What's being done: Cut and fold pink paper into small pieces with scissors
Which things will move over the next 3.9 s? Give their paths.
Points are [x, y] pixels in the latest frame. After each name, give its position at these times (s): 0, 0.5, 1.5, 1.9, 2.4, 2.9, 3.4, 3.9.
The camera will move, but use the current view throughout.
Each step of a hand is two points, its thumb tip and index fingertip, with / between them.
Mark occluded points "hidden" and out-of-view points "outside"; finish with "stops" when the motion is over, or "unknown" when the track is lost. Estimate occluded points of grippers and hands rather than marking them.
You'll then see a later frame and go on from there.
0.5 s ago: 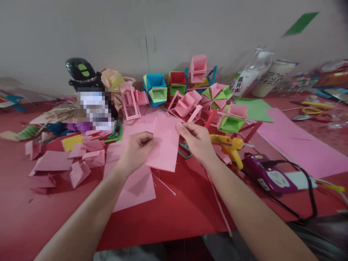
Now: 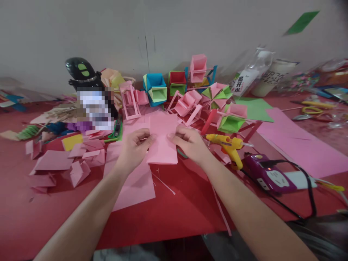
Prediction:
small pink paper rectangle: [163, 141] [162, 142] [160, 136] [160, 135] [161, 151] [158, 145] [158, 146] [164, 153]
left hand: [158, 136]/[158, 139] [153, 137]/[157, 132] [161, 141]/[159, 129] [161, 145]/[154, 124] [162, 145]/[158, 133] [155, 139]/[157, 137] [158, 138]/[154, 130] [163, 142]/[162, 142]
right hand: [166, 135]/[182, 142] [169, 135]/[174, 141] [164, 137]/[167, 136] [169, 132]/[168, 132] [169, 132]/[169, 127] [169, 139]/[162, 137] [169, 139]/[158, 128] [164, 143]/[159, 136]

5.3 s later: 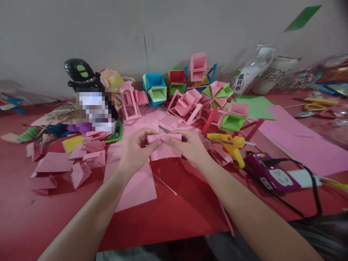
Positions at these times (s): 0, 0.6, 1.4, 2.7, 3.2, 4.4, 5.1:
small pink paper rectangle: [164, 147] [160, 147] [159, 140] [168, 145] [165, 146] [164, 148] [165, 141]
right hand: [162, 138]/[163, 139] [163, 138]/[164, 139] [162, 144]/[161, 131] [164, 139]/[174, 140] [163, 139]/[164, 140] [164, 141]/[165, 143] [153, 156]/[159, 125]

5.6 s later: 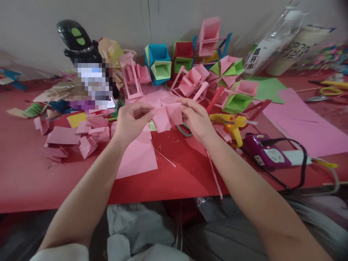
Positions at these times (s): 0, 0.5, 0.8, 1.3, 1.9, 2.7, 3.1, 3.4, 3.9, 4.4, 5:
small pink paper rectangle: [166, 117] [168, 125] [167, 126] [168, 126] [164, 128] [162, 129] [162, 129] [161, 135] [163, 135] [163, 130] [164, 129]
left hand: [156, 114]/[155, 110] [157, 117]/[160, 113] [159, 118]/[161, 113] [159, 119]/[162, 113] [162, 117]/[160, 111] [158, 116]/[154, 119] [159, 116]/[157, 118] [160, 118]/[159, 123] [160, 118]/[158, 123] [156, 115]/[150, 124] [154, 117]/[154, 121]
right hand: [180, 106]/[173, 102] [171, 113]/[168, 113] [170, 118]/[168, 117] [168, 115]/[168, 116] [168, 120]/[166, 120] [168, 121]/[166, 118] [168, 121]/[165, 118] [166, 126]/[163, 125] [167, 126]/[164, 125] [168, 121]/[167, 119] [170, 121]/[169, 120]

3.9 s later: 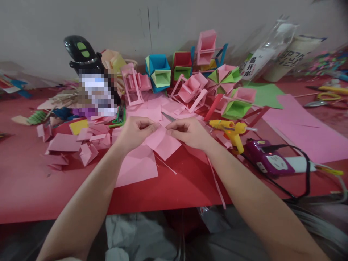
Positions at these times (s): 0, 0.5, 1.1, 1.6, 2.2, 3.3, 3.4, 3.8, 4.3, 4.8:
small pink paper rectangle: [163, 142] [163, 137] [164, 136] [163, 147] [161, 135] [170, 137] [171, 137] [170, 136] [172, 135] [171, 132]
left hand: [160, 125]/[158, 130] [156, 122]/[150, 131] [154, 124]/[155, 128] [161, 128]/[160, 133] [158, 122]/[159, 125] [169, 127]/[168, 127] [168, 127]/[168, 128] [166, 126]/[167, 126] [166, 129]/[165, 130] [164, 125]/[164, 128]
right hand: [168, 133]/[165, 132] [168, 128]/[167, 126] [170, 128]/[169, 126] [165, 135]/[164, 137] [166, 131]/[161, 125] [166, 124]/[168, 124] [166, 124]/[168, 125] [167, 122]/[169, 124] [168, 123]/[171, 128] [169, 120]/[173, 129]

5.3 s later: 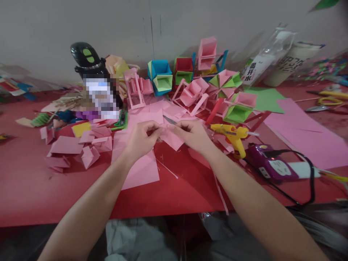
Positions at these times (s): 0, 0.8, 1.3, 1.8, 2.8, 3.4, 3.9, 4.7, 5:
small pink paper rectangle: [172, 137] [167, 135] [165, 135] [166, 135] [164, 128] [170, 128] [170, 130] [167, 135] [170, 132]
left hand: [165, 130]/[163, 134] [163, 127]/[159, 134] [163, 128]/[161, 132] [164, 128]/[162, 133] [164, 132]/[163, 115] [163, 133]/[160, 122] [161, 128]/[164, 142] [165, 139]/[167, 123] [164, 133]/[165, 126]
right hand: [167, 126]/[180, 136] [167, 131]/[177, 137] [166, 132]/[173, 139] [169, 128]/[175, 135] [173, 121]/[171, 132] [177, 118]/[179, 120] [180, 117]/[181, 117] [177, 120]/[179, 123] [177, 121]/[179, 123]

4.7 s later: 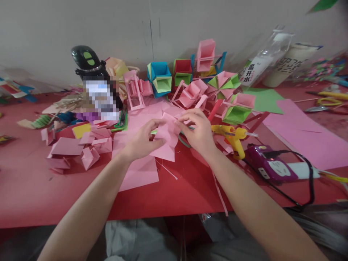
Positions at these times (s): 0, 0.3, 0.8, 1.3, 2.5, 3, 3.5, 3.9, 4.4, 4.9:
small pink paper rectangle: [166, 136] [170, 133] [165, 126] [164, 128] [167, 130] [167, 137] [164, 136] [165, 137] [162, 127] [166, 132]
left hand: [164, 140]/[166, 124] [163, 134]/[164, 127] [161, 128]/[158, 118] [159, 120]/[158, 121] [160, 121]/[162, 120] [164, 125]/[167, 123] [164, 124]/[167, 124] [163, 123]/[165, 125] [154, 116]/[156, 121] [158, 120]/[157, 118]
right hand: [176, 121]/[178, 124] [176, 122]/[178, 124] [172, 132]/[166, 131] [168, 134]/[165, 136] [171, 125]/[184, 124] [173, 135]/[171, 137] [168, 140]/[174, 143] [163, 141]/[169, 140] [168, 128]/[172, 132] [168, 124]/[181, 134]

